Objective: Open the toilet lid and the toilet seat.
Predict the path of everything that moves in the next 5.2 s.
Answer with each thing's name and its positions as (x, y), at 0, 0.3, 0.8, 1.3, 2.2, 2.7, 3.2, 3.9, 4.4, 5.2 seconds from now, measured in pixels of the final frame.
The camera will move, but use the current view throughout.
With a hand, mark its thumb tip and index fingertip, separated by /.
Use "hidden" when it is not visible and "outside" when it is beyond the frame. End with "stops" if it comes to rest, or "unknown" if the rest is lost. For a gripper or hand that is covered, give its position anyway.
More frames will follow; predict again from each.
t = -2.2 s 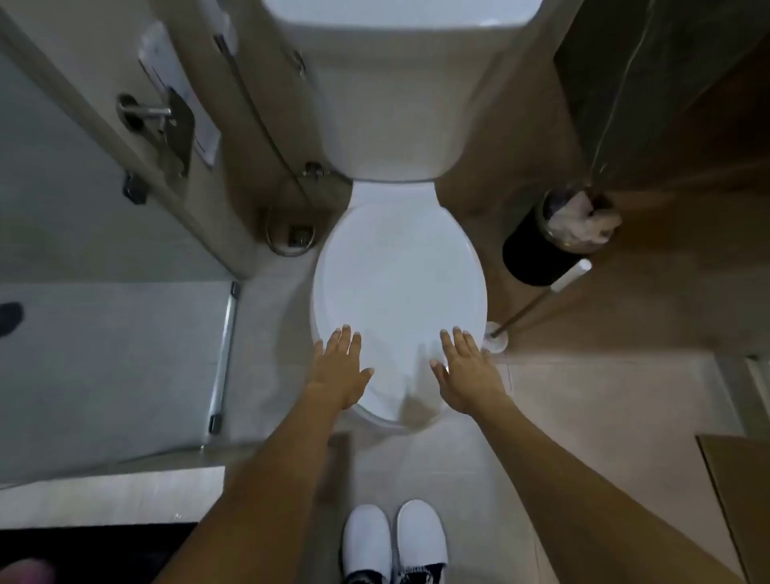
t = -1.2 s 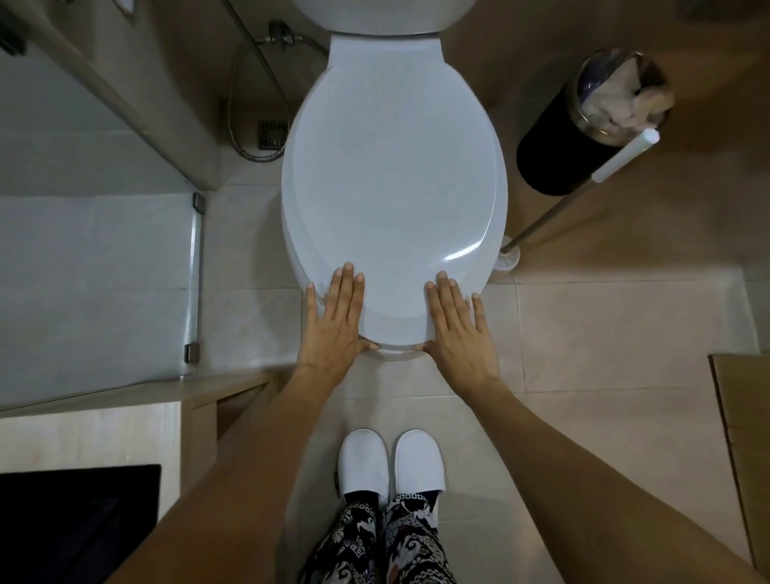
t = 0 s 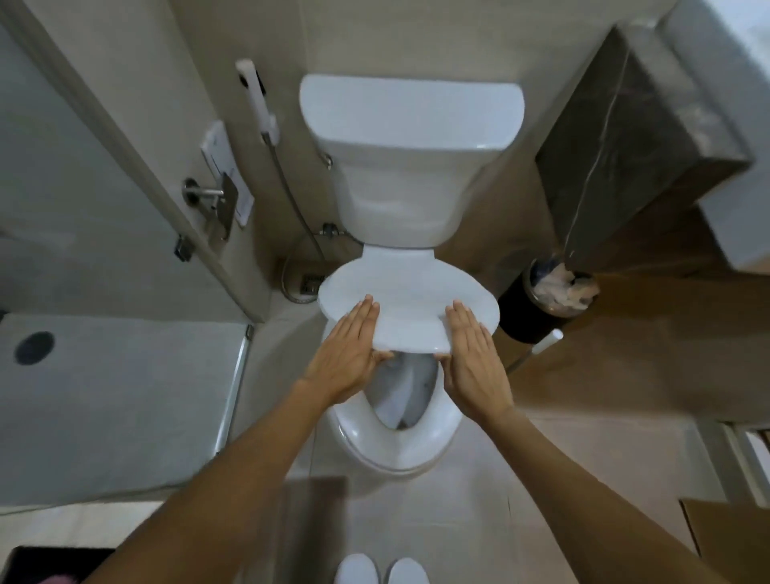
white toilet lid: (409, 303) (403, 250) (415, 188) (414, 179) (412, 195) stops
white toilet seat: (397, 403) (397, 403) (397, 403) (397, 403) (397, 403) (397, 403) (397, 403) (404, 397) (401, 391) (408, 348)
left hand: (395, 347)/(373, 305) (393, 243)/(372, 207) (395, 146)/(378, 107) (392, 126)/(378, 90) (381, 211)/(368, 172) (370, 371)/(360, 335) (381, 455)/(370, 421) (377, 463)/(370, 420) (378, 459)/(372, 419) (395, 399)/(378, 366)
right hand: (438, 347)/(451, 311) (449, 241)/(465, 206) (455, 126)/(467, 98) (455, 125)/(464, 92) (452, 210)/(475, 168) (431, 375)/(445, 341) (416, 451)/(424, 419) (417, 468)/(422, 425) (416, 460)/(423, 422) (432, 396)/(447, 368)

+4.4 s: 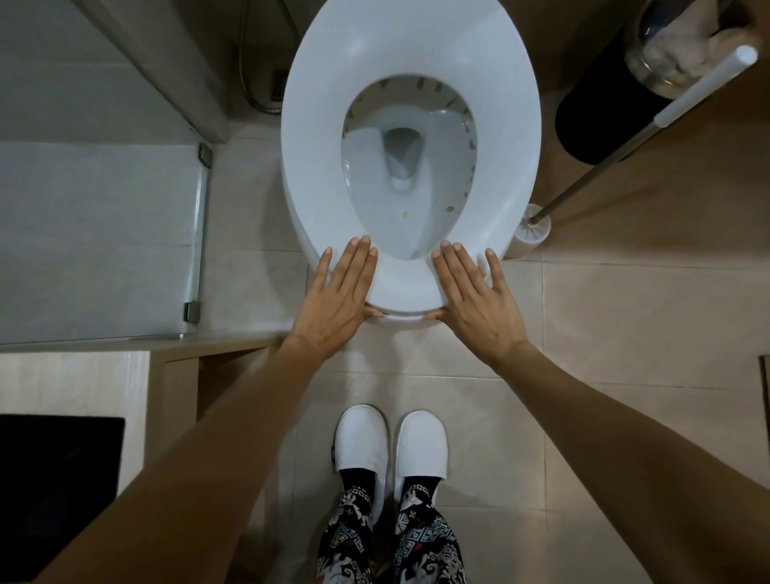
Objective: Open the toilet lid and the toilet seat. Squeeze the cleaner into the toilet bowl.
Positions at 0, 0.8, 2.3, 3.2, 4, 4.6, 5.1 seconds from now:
white toilet seat: (410, 157) (422, 100) outside outside stops
left hand: (377, 302)/(365, 244) (389, 121)/(354, 86) unknown
right hand: (434, 305)/(447, 250) (491, 115)/(521, 83) unknown

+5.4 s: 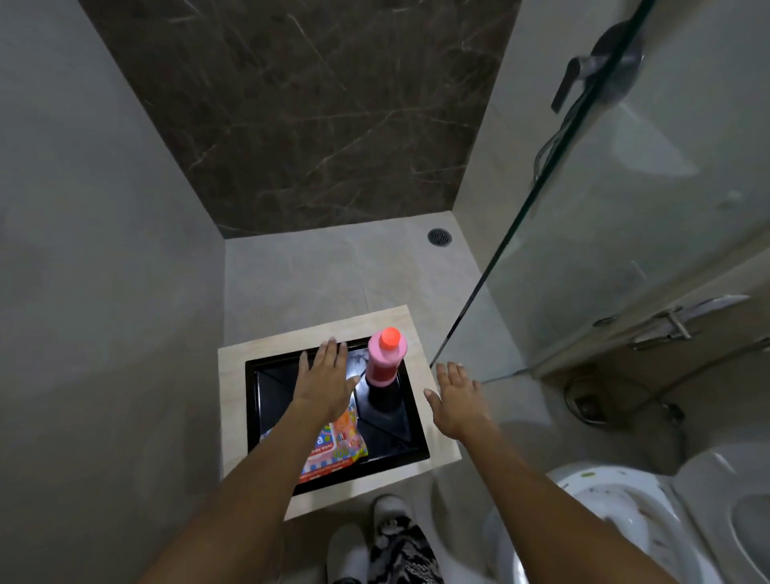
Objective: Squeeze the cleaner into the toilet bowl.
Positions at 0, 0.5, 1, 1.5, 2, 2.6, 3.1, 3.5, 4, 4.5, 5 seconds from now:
pink cleaner bottle: (385, 361) (385, 361) (356, 340) (369, 358) (465, 428) (637, 554) outside outside outside outside outside
orange bottle cap: (390, 338) (390, 338) (341, 326) (341, 335) (447, 395) (627, 507) outside outside (729, 558) (700, 567) (673, 533)
left hand: (356, 370)/(342, 337) (390, 343)/(397, 317) (339, 327)/(339, 312) (340, 334)/(337, 323) (450, 392)/(438, 379) (603, 486)/(623, 475) (715, 558)/(747, 561) (727, 572)/(760, 567) (678, 545)/(726, 553) (659, 549)/(700, 558) (647, 530)/(667, 524)
right hand: (428, 387)/(441, 359) (408, 375)/(420, 346) (342, 358)/(371, 331) (357, 379)/(372, 342) (442, 436)/(468, 402) (594, 548)/(640, 514) outside outside outside outside outside

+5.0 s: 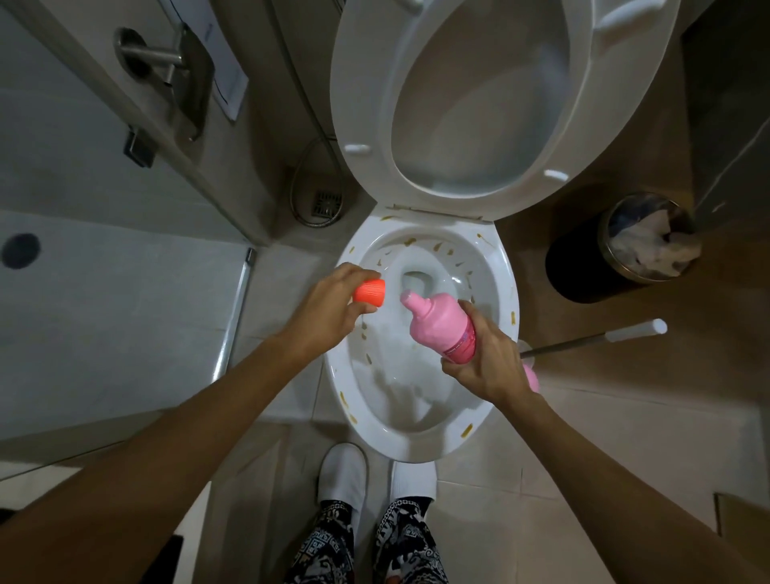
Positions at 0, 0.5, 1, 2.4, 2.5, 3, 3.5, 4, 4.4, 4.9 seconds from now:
pink cleaner bottle: (460, 337) (441, 319) (431, 309) (447, 407) (459, 419) (522, 406) (527, 324) (480, 271) (444, 279) (427, 318)
orange bottle cap: (369, 293) (357, 326) (355, 343) (345, 358) (353, 360) (378, 363) (382, 348) (371, 312) (362, 280) (364, 280)
left hand: (371, 304)/(376, 273) (357, 342)/(361, 312) (357, 355)/(357, 326) (344, 369)/(346, 340) (353, 372)/(354, 343) (378, 372)/(380, 344) (383, 359)/(383, 331) (370, 324)/(372, 296) (358, 293)/(361, 264) (364, 293)/(366, 257)
right hand: (443, 357)/(463, 300) (426, 343)/(447, 294) (417, 327)/(434, 296) (435, 434)/(437, 387) (448, 444)/(450, 396) (501, 431)/(517, 391) (507, 342)/(529, 311) (461, 290)/(483, 258) (431, 300)/(447, 257) (410, 345)/(437, 285)

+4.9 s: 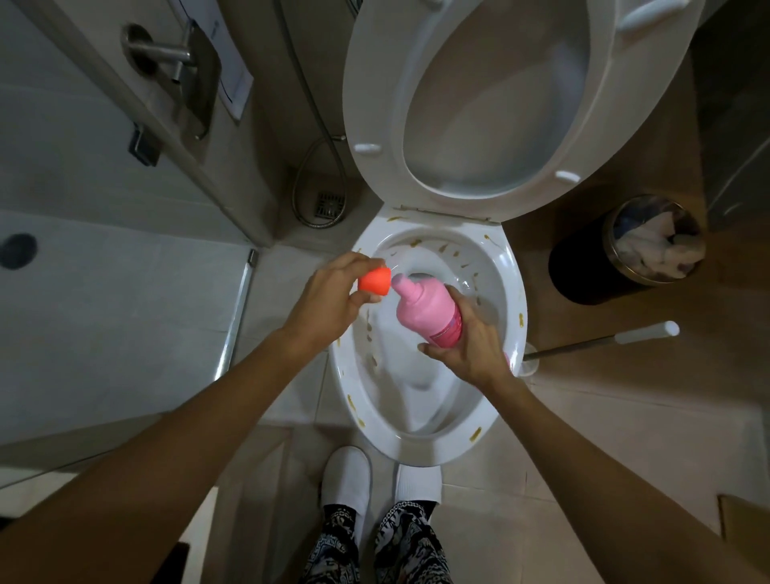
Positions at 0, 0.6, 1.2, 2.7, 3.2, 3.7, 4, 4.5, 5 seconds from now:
pink cleaner bottle: (438, 320) (423, 356) (392, 374) outside outside outside outside outside outside
orange bottle cap: (375, 282) (388, 341) (344, 353) outside outside outside outside outside outside
left hand: (376, 295)/(377, 258) (363, 350)/(400, 318) (358, 361)/(345, 316) outside outside outside outside outside outside
right hand: (421, 347)/(448, 286) (403, 376)/(427, 311) (380, 389)/(400, 313) outside outside outside outside outside outside

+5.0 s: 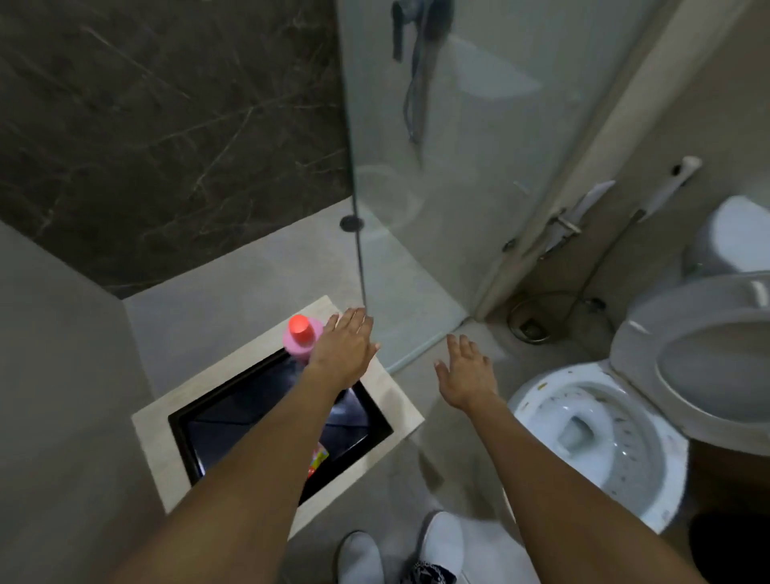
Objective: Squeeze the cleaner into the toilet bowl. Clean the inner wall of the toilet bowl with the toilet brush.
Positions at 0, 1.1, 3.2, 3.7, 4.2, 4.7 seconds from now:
toilet brush with white grip: outside outside outside outside (704, 523) (633, 483)
left hand: (377, 338)/(370, 308) (672, 398)/(664, 366) outside outside outside outside
right hand: (438, 355)/(452, 329) (740, 482)/(767, 468) outside outside outside (670, 530)/(663, 521)

